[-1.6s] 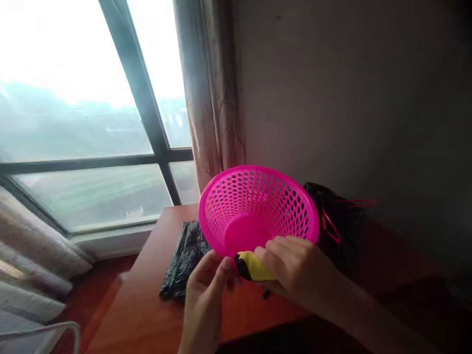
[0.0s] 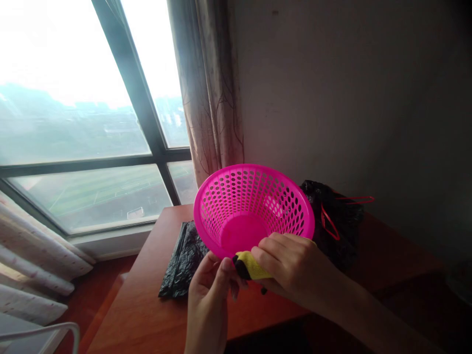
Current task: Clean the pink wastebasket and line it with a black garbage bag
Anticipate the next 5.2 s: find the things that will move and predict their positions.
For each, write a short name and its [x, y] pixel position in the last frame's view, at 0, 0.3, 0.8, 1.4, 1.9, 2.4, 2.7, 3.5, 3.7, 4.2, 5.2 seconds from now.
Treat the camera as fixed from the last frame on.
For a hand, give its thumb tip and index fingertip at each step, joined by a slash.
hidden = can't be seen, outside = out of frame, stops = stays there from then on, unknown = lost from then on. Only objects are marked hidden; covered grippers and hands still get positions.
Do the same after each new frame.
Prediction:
pink perforated wastebasket: [253, 216] [253, 216] [252, 218] [254, 222] [251, 220] [247, 227] [252, 226] [253, 222] stops
yellow and black cleaning cloth: [254, 265] [252, 266] [254, 269] [263, 275] [254, 272] [266, 280] [265, 277] [255, 272] [255, 270] [254, 270] [258, 268]
left hand: [232, 260]/[232, 260] [229, 260]/[228, 262] [222, 258]/[220, 262] [194, 232]/[196, 241] [229, 269]/[227, 268] [188, 234]/[182, 245] [194, 238]/[196, 246] [228, 269]/[223, 263] [228, 266]/[224, 264] [228, 266]/[222, 261] [230, 265]/[232, 266]
right hand: [252, 272]/[253, 258] [248, 275]/[254, 259] [250, 279]/[256, 259] [261, 286]/[269, 269] [252, 279]/[260, 265] [266, 293]/[273, 270] [262, 289]/[269, 268] [253, 281]/[260, 265] [254, 279]/[260, 264] [258, 275]/[258, 266] [257, 275]/[265, 264]

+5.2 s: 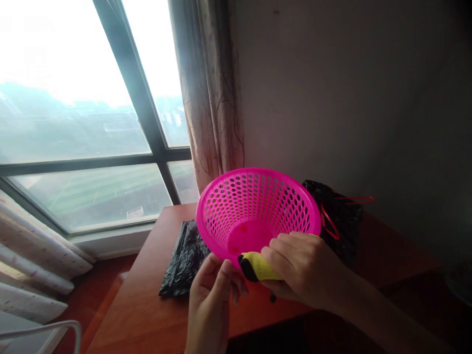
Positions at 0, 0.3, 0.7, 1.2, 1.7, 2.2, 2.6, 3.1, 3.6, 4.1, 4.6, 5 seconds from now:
yellow and black cleaning cloth: [260, 266] [260, 267] [258, 267] [277, 275] [263, 271] [264, 271] [262, 269] [274, 272] [265, 266] [258, 264] [269, 279] [270, 273]
left hand: [232, 263]/[233, 265] [232, 262]/[230, 264] [227, 257]/[226, 258] [198, 225]/[198, 236] [236, 266]/[234, 262] [231, 262]/[228, 256] [230, 260]/[227, 256] [203, 234]/[202, 237] [209, 246]/[215, 256] [234, 263]/[237, 266] [198, 234]/[192, 248] [200, 234]/[206, 242]
right hand: [260, 274]/[267, 263] [264, 279]/[264, 263] [262, 278]/[260, 261] [281, 281]/[277, 266] [267, 277]/[267, 264] [269, 274]/[265, 264] [267, 278]/[263, 263] [280, 269]/[275, 263] [271, 268]/[270, 262] [263, 268]/[263, 261] [283, 272]/[271, 268] [279, 268]/[265, 262]

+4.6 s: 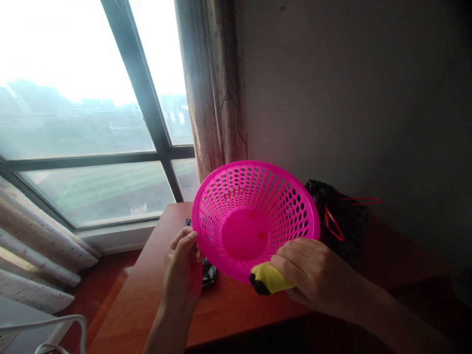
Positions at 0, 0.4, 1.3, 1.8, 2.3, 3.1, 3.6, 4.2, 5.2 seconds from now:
pink perforated wastebasket: [254, 221] [257, 216] [256, 212] [257, 212] [261, 227] [271, 227] [279, 234] [266, 233] [273, 233]
yellow and black cleaning cloth: [271, 278] [271, 272] [283, 254] [259, 262] [290, 251] [279, 262] [269, 269] [256, 247] [261, 207]
left hand: [200, 232]/[195, 245] [203, 232]/[209, 240] [200, 216]/[204, 225] [235, 257]/[233, 251] [216, 238]/[217, 256] [226, 239]/[225, 259] [235, 245]/[233, 268] [250, 256]/[238, 278] [242, 241]/[231, 261]
right hand: [284, 272]/[273, 267] [281, 268]/[267, 261] [294, 257]/[275, 249] [254, 275]/[252, 253] [292, 255]/[288, 253] [288, 319]/[264, 268] [282, 288]/[255, 276] [253, 255]/[243, 251] unknown

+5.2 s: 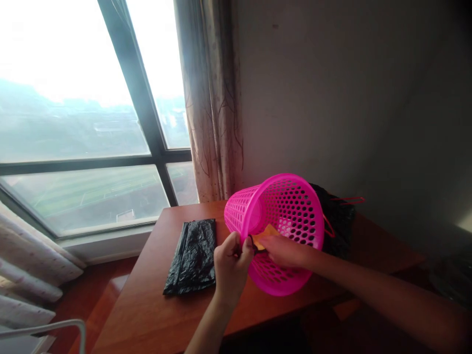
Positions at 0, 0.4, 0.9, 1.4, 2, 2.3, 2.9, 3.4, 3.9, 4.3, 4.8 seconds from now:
pink perforated wastebasket: [274, 230] [275, 230] [278, 220] [269, 219] [272, 208] [269, 202] [256, 201] [264, 199] [258, 197] [261, 200] [260, 202]
yellow and black cleaning cloth: [261, 208] [262, 196] [251, 222] [264, 231] [278, 240] [263, 218] [281, 246] [288, 212] [259, 242] [276, 223] [271, 242]
left hand: [246, 239]/[237, 258] [246, 243]/[237, 263] [240, 231]/[240, 248] [229, 220]/[228, 237] [231, 201]/[231, 218] [231, 196]/[230, 209] [220, 197]/[219, 208] [282, 196]/[272, 204] [279, 205]/[268, 209] [282, 206]/[270, 210] [284, 205]/[271, 210]

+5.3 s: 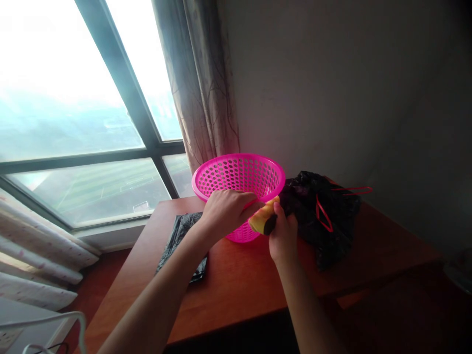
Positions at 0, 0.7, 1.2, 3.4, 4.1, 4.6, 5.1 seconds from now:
yellow and black cleaning cloth: [265, 217] [262, 230] [265, 225] [265, 244] [265, 230] [263, 243] [274, 219]
left hand: [263, 203]/[252, 207] [263, 206]/[249, 211] [256, 212]/[260, 206] [196, 194]/[211, 196] [271, 207]/[268, 204] [259, 209]/[265, 204] [236, 211]/[251, 209]
right hand: [277, 203]/[272, 201] [270, 219]/[267, 217] [274, 215]/[274, 211] [271, 238]/[275, 237] [275, 222]/[279, 216] [270, 234]/[273, 232] [284, 208]/[286, 202]

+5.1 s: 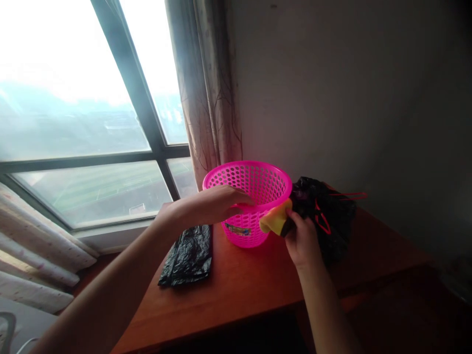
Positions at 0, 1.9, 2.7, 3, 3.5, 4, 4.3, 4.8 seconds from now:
yellow and black cleaning cloth: [277, 219] [278, 234] [274, 234] [282, 219] [269, 247] [287, 224] [274, 245] [306, 199]
left hand: [244, 211]/[258, 209] [277, 216]/[280, 208] [226, 210]/[238, 216] [213, 204]/[230, 209] [202, 194]/[217, 201] [196, 192]/[208, 200] [197, 192]/[209, 198] [202, 203]/[227, 198]
right hand: [287, 209]/[288, 204] [287, 224]/[290, 221] [282, 222]/[284, 220] [290, 205]/[291, 202] [274, 234]/[280, 236] [291, 208]/[292, 206] [277, 231]/[279, 230] [311, 199]/[315, 189]

